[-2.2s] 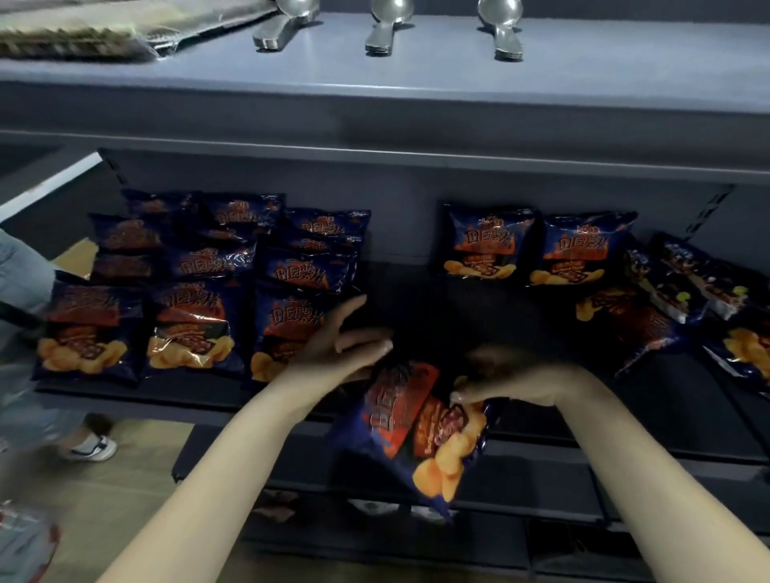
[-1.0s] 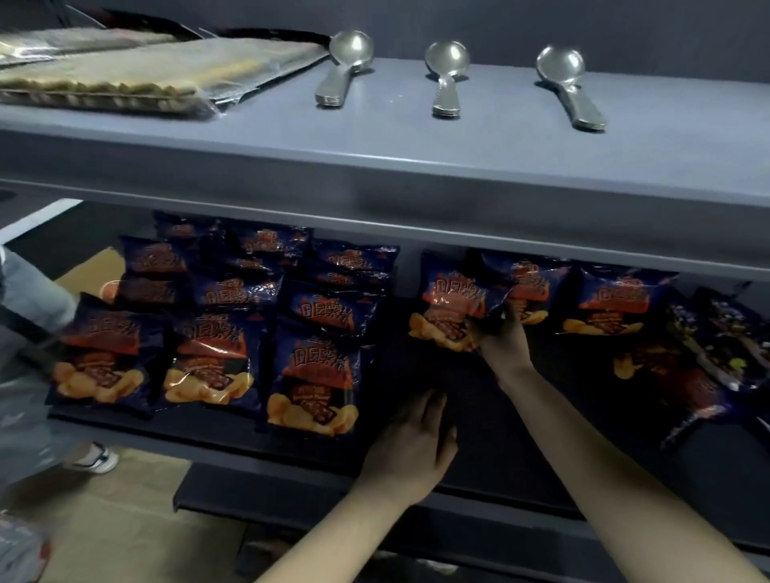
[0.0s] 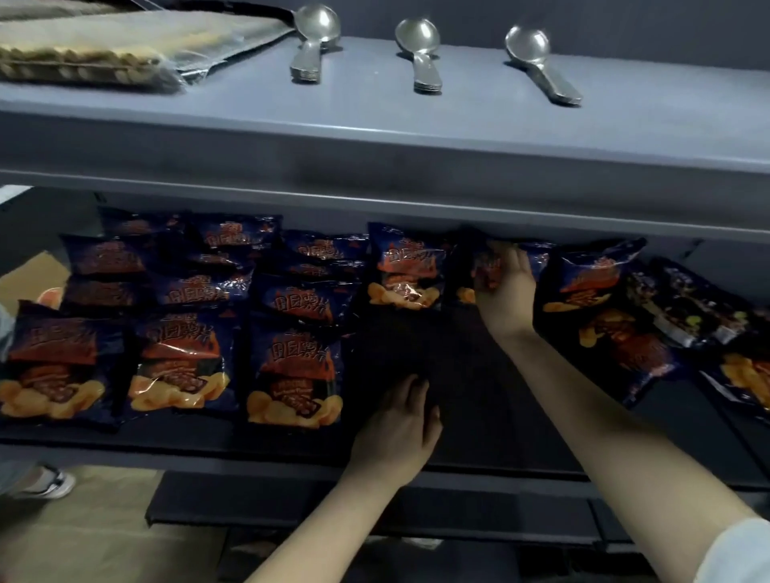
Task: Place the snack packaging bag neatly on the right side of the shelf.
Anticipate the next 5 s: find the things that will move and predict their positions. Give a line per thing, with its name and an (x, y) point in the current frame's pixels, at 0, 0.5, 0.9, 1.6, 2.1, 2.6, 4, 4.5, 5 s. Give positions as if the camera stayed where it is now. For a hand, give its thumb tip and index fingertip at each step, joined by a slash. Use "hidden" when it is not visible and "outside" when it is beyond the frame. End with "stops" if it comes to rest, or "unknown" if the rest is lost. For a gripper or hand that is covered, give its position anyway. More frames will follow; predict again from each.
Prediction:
dark blue chip bag: (499, 272) (495, 283) (512, 283) (446, 408) (464, 379) (405, 309) (413, 299) stops
left hand: (436, 405)/(425, 372) (434, 403)/(428, 372) (442, 405)/(421, 357) (424, 397)/(420, 370) (429, 389)/(400, 347) (429, 408)/(425, 401) (484, 410)/(473, 377) (589, 414)/(571, 381) (625, 419)/(616, 369)
right hand: (484, 274)/(491, 243) (519, 293)/(513, 258) (540, 287)/(530, 255) (481, 386)/(497, 334) (475, 383)/(476, 352) (410, 315)/(427, 290) (555, 330)/(567, 308) (658, 351)/(668, 332) (626, 391)/(635, 354)

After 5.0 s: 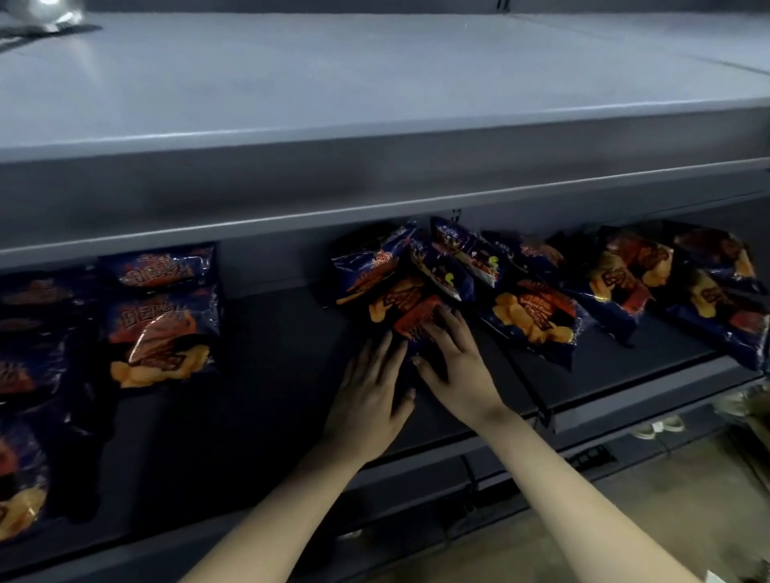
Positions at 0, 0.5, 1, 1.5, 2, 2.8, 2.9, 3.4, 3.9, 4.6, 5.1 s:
dark blue chip bag: (407, 310) (407, 311) (408, 313) (390, 350) (332, 376) (154, 403) (159, 402) (134, 377) (132, 367) stops
left hand: (413, 388)/(402, 338) (409, 389)/(401, 337) (407, 381)/(381, 319) (332, 343)/(318, 321) (296, 359)/(251, 313) (152, 401)/(133, 371) (150, 404)/(125, 372) (145, 462)/(139, 408) (181, 529)/(194, 475) (296, 405)/(292, 355) (369, 295)/(344, 255)
right hand: (415, 357)/(422, 317) (404, 375)/(413, 320) (411, 376)/(414, 327) (457, 353)/(438, 349) (380, 362)/(375, 319) (180, 435)/(216, 364) (169, 448)/(203, 381) (161, 400)/(194, 339) (191, 412)/(236, 348) (380, 357)/(402, 308) (420, 394)/(414, 359)

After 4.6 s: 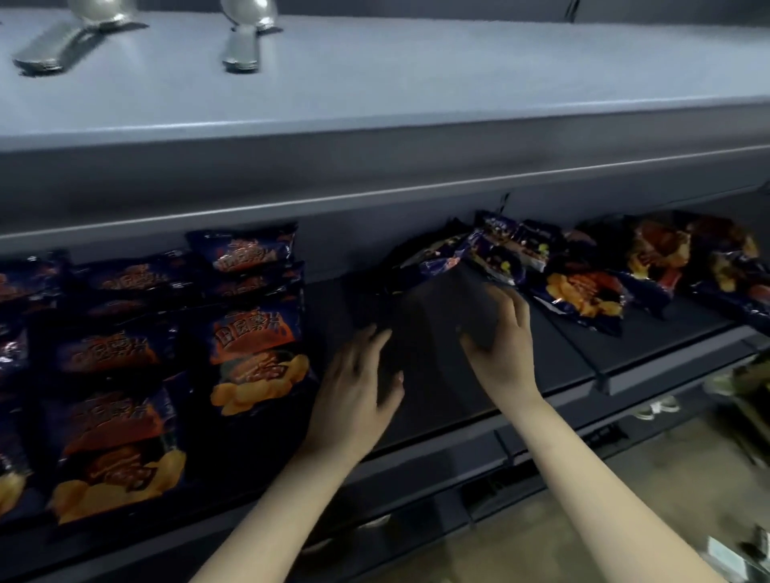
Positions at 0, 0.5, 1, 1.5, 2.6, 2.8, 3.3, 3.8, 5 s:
dark blue chip bag: (427, 256) (438, 253) (417, 260) (424, 370) (259, 394) (260, 394) (264, 391) (258, 392) hidden
left hand: (401, 371)/(388, 329) (436, 278)/(411, 242) (416, 248)/(387, 226) (409, 339)/(391, 314) (234, 437)/(194, 392) (226, 433)/(178, 389) (222, 426)/(176, 378) (275, 440)/(252, 383) (567, 345)/(590, 293)
right hand: (462, 330)/(482, 286) (494, 364)/(485, 334) (503, 341)/(490, 318) (440, 363)/(424, 320) (266, 403)/(302, 324) (264, 415)/(282, 340) (266, 432)/(275, 367) (328, 448)/(350, 387) (603, 338)/(617, 293)

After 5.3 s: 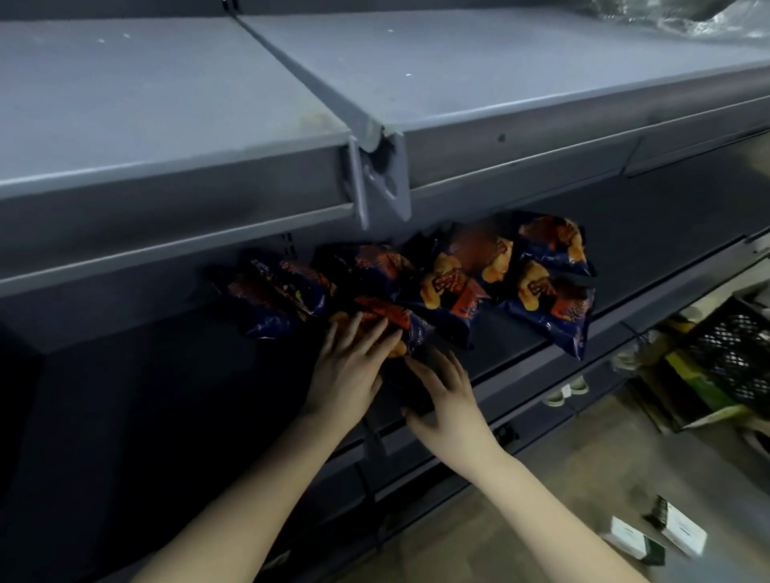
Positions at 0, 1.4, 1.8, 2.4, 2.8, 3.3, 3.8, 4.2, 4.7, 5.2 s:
dark blue chip bag: (383, 327) (144, 429) (4, 459) (91, 466) (106, 443) (148, 388) (144, 331) (102, 313) (80, 319) (77, 328)
left hand: (371, 385)/(395, 333) (109, 512)/(93, 447) outside (12, 504)/outside (35, 478)/outside (81, 469)/(44, 416) (108, 476)/(124, 430) (112, 476)/(133, 444) (109, 479)/(133, 443) (102, 484)/(135, 433)
right hand: (403, 408)/(405, 352) (124, 434)/(120, 422) (28, 444)/(85, 403) (93, 493)/(96, 468) (116, 463)/(123, 436) (141, 414)/(149, 373) (143, 351)/(149, 328) (102, 328)/(135, 296) (106, 346)/(140, 313) (143, 375)/(165, 342)

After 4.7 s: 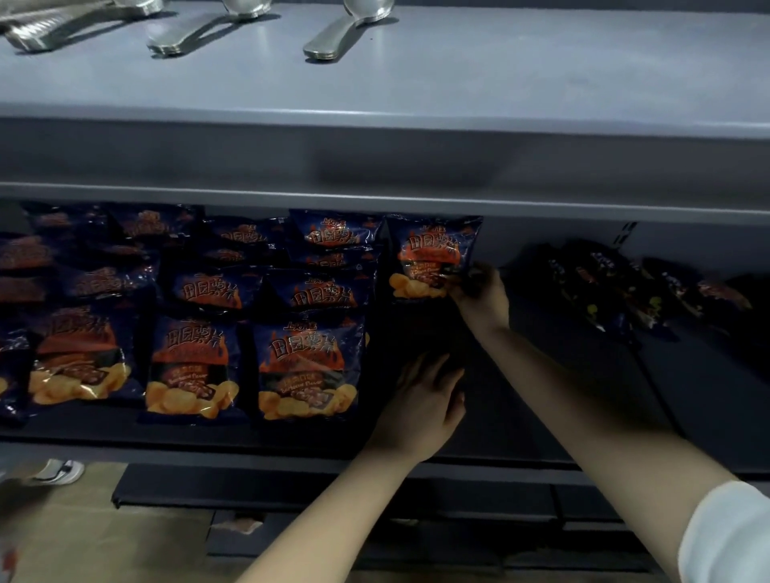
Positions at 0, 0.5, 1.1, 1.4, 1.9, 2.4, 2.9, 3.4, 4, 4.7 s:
dark blue chip bag: hidden outside outside outside outside outside outside (594, 256) (503, 322) (503, 373)
left hand: (461, 391)/(456, 370) (463, 393)/(461, 363) (641, 365)/(638, 336) (763, 368)/outside outside outside outside (676, 287)/(553, 243) (545, 350)/(478, 340) (486, 392)/(474, 361)
right hand: (449, 284)/(471, 266) (485, 319)/(502, 299) (693, 357)/(706, 326) outside outside outside outside (613, 349)/(640, 274) (500, 367)/(517, 321) (527, 391)/(506, 338)

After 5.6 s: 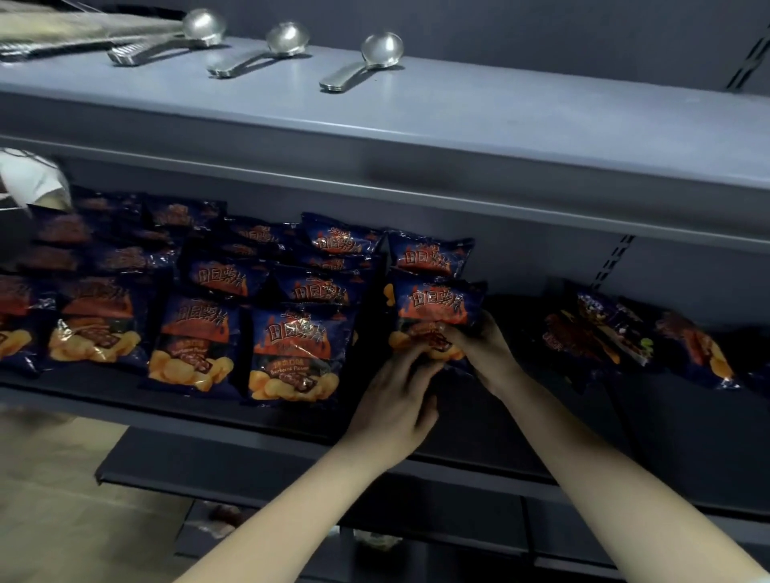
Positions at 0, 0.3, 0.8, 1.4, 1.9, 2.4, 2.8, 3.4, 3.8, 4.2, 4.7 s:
dark blue chip bag: (433, 319) (423, 309) stops
dark blue chip bag: outside outside outside outside outside outside outside outside outside (720, 349) (487, 321)
left hand: (435, 396)/(439, 358) (426, 411)/(429, 384) (428, 417)/(431, 394) (442, 410)/(448, 382) (597, 411)/(601, 385) outside outside outside outside (714, 362)/(668, 335) (467, 348)/(459, 341)
right hand: (432, 325)/(438, 314) (424, 316)/(446, 305) (429, 310)/(464, 295) (468, 343)/(504, 322) (610, 367)/(632, 346) outside outside outside outside (696, 387)/(732, 340) (554, 361)/(562, 315)

